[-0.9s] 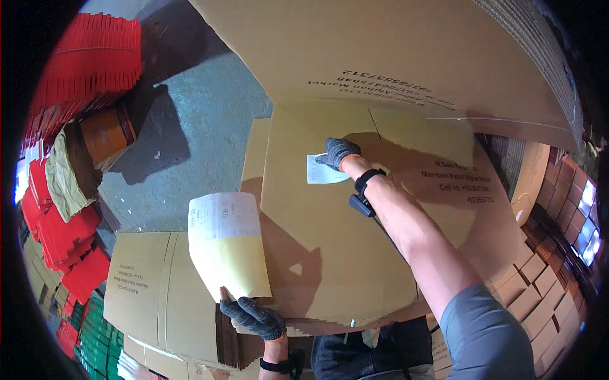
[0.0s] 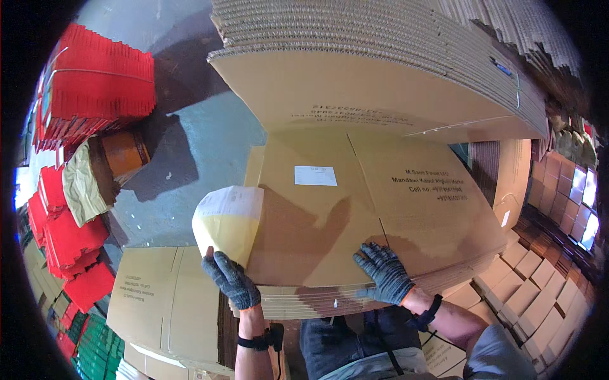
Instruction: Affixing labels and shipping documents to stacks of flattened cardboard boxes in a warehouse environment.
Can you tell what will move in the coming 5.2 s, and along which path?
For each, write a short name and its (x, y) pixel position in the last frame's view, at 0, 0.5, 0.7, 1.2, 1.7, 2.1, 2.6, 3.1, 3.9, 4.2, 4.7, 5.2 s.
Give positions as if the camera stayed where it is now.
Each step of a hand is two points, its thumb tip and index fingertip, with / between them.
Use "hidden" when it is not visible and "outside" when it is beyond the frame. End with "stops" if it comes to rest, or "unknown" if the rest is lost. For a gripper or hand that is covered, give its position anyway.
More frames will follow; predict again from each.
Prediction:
yellow label backing sheet: (228, 231) (213, 265) (256, 290) (300, 279) (309, 292) (311, 288) (287, 239) (336, 305) (326, 309) (325, 309) (331, 307) (326, 305)
white label: (214, 202) (240, 220) (254, 229) (299, 256) (278, 255) (278, 257) (341, 183) (294, 235) (311, 182) (311, 183) (321, 178) (314, 184)
white label: (245, 201) (276, 227) (291, 239) (337, 274) hidden hidden hidden (361, 315) hidden hidden hidden hidden
flattened printed cardboard box: (371, 204) (369, 132) (367, 93) stops
left hand: (217, 256)/(213, 249) (210, 298)/(197, 292) (250, 324)/(228, 312) (291, 298)/(276, 268) (287, 274)/(289, 265) (293, 270)/(294, 263) (303, 274)/(298, 255) (292, 261)/(298, 265) (300, 316)/(302, 304) (301, 311)/(302, 305) stops
right hand: (361, 285)/(361, 253) (337, 232)/(351, 164) (292, 228)/(300, 187) (320, 236)/(309, 205) (299, 269)/(299, 252) (310, 261)/(309, 254) (335, 225)/(334, 220) (318, 254)/(316, 203) (320, 181)/(328, 180) (320, 182)/(328, 181) (314, 182)/(330, 163) (379, 223)/(390, 201)

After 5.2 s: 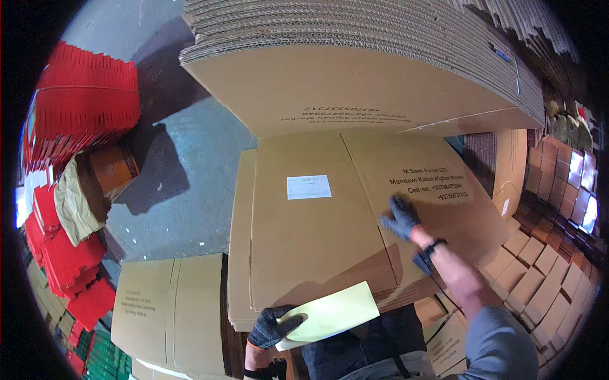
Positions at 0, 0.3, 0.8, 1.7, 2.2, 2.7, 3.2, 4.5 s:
yellow label backing sheet: (330, 314) (317, 347) (307, 341) (314, 321) (315, 310) (309, 286) (314, 299) (305, 316)
white label: hidden hidden hidden (351, 318) (345, 316) (331, 168) (310, 190) (316, 192)
flattened printed cardboard box: (362, 214) (362, 214) (373, 150) (395, 122) stops
left hand: (304, 320)/(304, 315) (304, 349)/(305, 340) (279, 351)/(291, 329) (271, 315)/(284, 296) (272, 305)/(279, 295) (273, 320)/(269, 314) (279, 320)/(277, 317) (272, 326)/(272, 330)
right hand: (380, 222)/(390, 198) (369, 295)/(367, 264) (380, 232)/(395, 188) (352, 285)/(342, 271) (359, 289)/(356, 287) (322, 174)/(334, 162) (315, 186)/(328, 169) (377, 293)/(377, 265)

